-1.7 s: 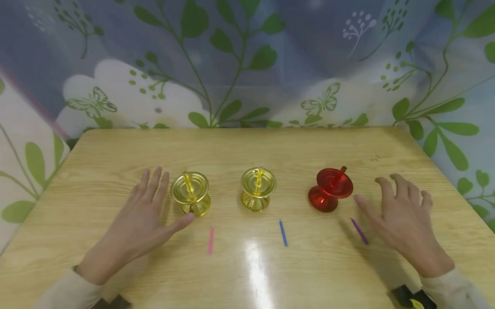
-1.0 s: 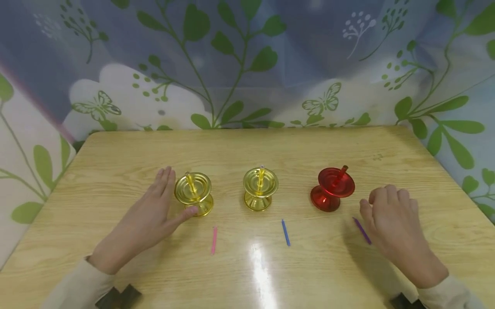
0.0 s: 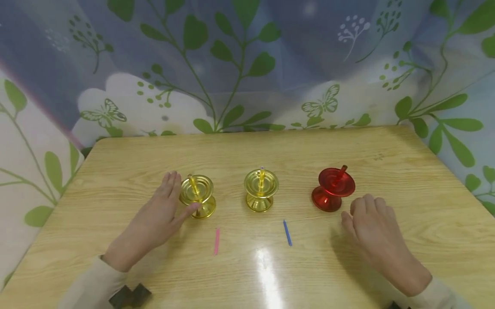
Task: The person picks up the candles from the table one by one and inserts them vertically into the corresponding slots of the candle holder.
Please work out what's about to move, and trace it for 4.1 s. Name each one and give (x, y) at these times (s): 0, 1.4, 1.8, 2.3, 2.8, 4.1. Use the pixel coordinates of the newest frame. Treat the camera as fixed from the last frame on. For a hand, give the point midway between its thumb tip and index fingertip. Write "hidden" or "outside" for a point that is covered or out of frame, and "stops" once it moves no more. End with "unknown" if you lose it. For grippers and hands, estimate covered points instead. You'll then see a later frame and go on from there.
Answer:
pink candle: (217, 241) (217, 241) (217, 241) (217, 241) hidden (201, 223)
right hand: (345, 212) (276, 224) (258, 231) (231, 235) (222, 239) (211, 223)

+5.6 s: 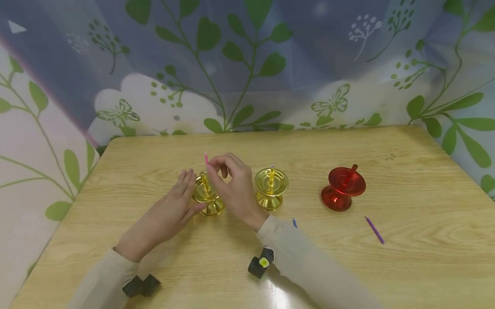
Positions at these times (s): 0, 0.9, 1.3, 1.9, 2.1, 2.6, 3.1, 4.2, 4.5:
pink candle: (207, 161) (199, 159) (198, 168) (199, 165) (200, 167) stops
right hand: (210, 167) (202, 165) (202, 168) (203, 168) (204, 170) (206, 169) (208, 172) (228, 204) (240, 211)

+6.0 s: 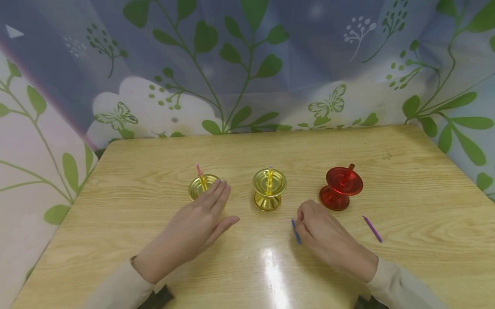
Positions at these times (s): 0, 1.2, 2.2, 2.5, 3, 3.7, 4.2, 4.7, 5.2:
blue candle: (296, 232) (294, 223) (292, 221) (293, 214) (295, 188) (287, 160) (276, 154) (270, 155) (268, 154)
left hand: (234, 200) (266, 177) stops
right hand: (296, 218) (297, 222) (297, 220) (298, 214) (297, 190) (286, 158) (276, 153) (269, 154) (267, 156)

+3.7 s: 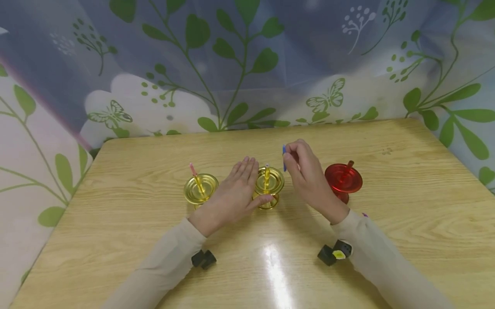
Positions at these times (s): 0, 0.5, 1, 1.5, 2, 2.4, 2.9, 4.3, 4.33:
blue candle: (284, 158) (273, 152) (267, 153) (264, 152) (267, 156) stops
right hand: (283, 156) (272, 151) (265, 151) (264, 154) (266, 156) (266, 155) (266, 156) (270, 158) (271, 159)

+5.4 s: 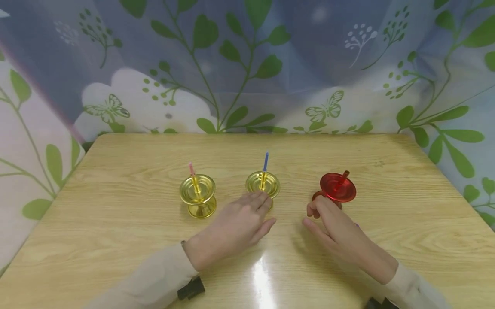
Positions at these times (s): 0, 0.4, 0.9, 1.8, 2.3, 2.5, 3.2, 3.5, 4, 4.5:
left hand: (271, 208) (280, 207) (297, 200) (321, 185) (331, 184) stops
right hand: (304, 216) (319, 223) (340, 234) (360, 227) (361, 230) (361, 230) (357, 227) (353, 228) (356, 224) (356, 219)

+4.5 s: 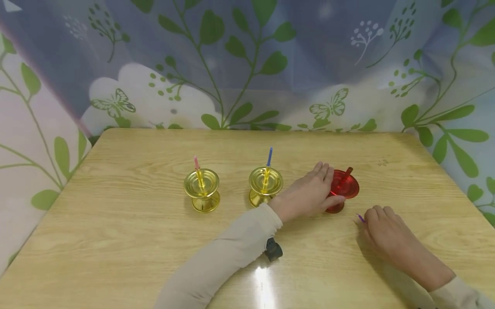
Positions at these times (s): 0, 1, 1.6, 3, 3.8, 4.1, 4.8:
purple candle: (362, 220) (365, 214) (365, 213) (367, 207) (370, 192) (366, 183) (365, 157)
right hand: (358, 216) (365, 216) (365, 216) (366, 210) (366, 194) (363, 185) (360, 161)

